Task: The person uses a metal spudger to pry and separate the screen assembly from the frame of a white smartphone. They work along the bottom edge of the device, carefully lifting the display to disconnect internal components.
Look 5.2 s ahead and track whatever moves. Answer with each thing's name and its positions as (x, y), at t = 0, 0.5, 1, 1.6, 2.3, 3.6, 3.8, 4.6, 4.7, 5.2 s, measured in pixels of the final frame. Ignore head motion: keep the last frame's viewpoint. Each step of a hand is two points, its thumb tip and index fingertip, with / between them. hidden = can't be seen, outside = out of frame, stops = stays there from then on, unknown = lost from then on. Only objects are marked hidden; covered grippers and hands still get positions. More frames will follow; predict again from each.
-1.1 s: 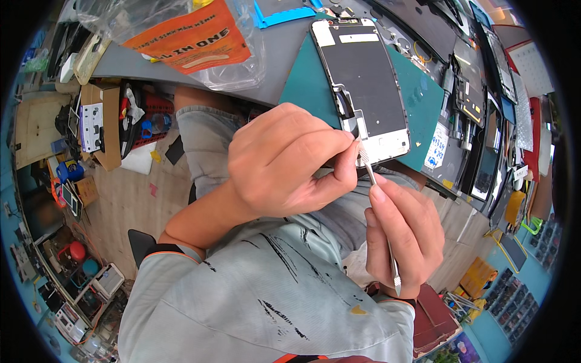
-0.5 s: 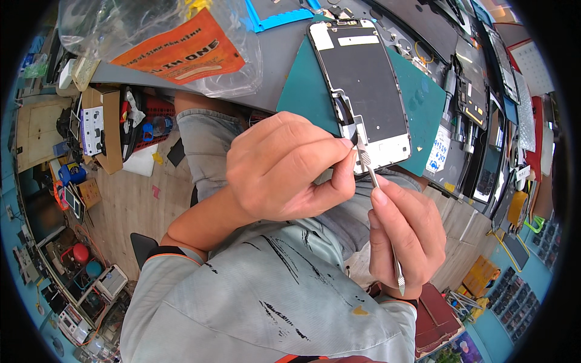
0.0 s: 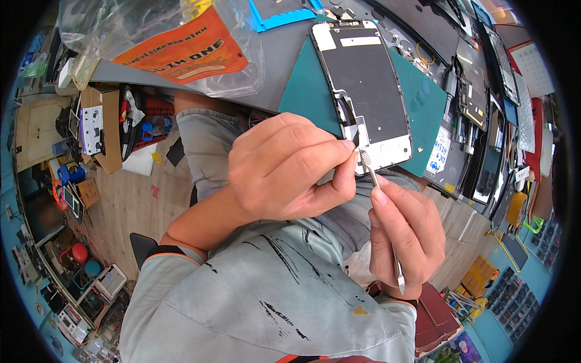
metal spudger: (384, 211) (383, 211) (380, 211) (391, 207) (409, 209) (448, 168) (444, 168) (441, 184) (424, 196) (393, 200)
black display flex cable: (352, 129) (352, 128) (353, 129) (351, 128) (350, 127) (336, 125) (341, 124) (345, 123) stops
right hand: (368, 210)/(373, 187) (371, 210)/(372, 188) (367, 212)/(366, 193) (374, 209)/(381, 186) (390, 222)/(401, 201) (439, 168)/(449, 142) (433, 169)/(444, 144) (426, 188)/(436, 164) (408, 206)/(417, 186) (379, 209)/(386, 185)

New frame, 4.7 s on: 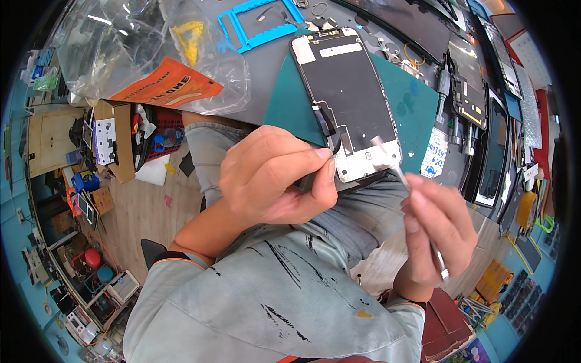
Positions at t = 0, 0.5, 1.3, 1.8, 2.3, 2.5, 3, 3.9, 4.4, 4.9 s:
metal spudger: (417, 201) (385, 207) (391, 204) (383, 207) (390, 206) (390, 205) (392, 202) (381, 206) (388, 205) (391, 206)
right hand: (402, 212)/(407, 191) (373, 216)/(374, 192) (373, 215)/(378, 188) (376, 220)/(368, 196) (373, 218)/(376, 193) (375, 214)/(376, 191) (374, 211)/(378, 184) (372, 228)/(366, 197) (373, 217)/(376, 194) (374, 215)/(379, 188)

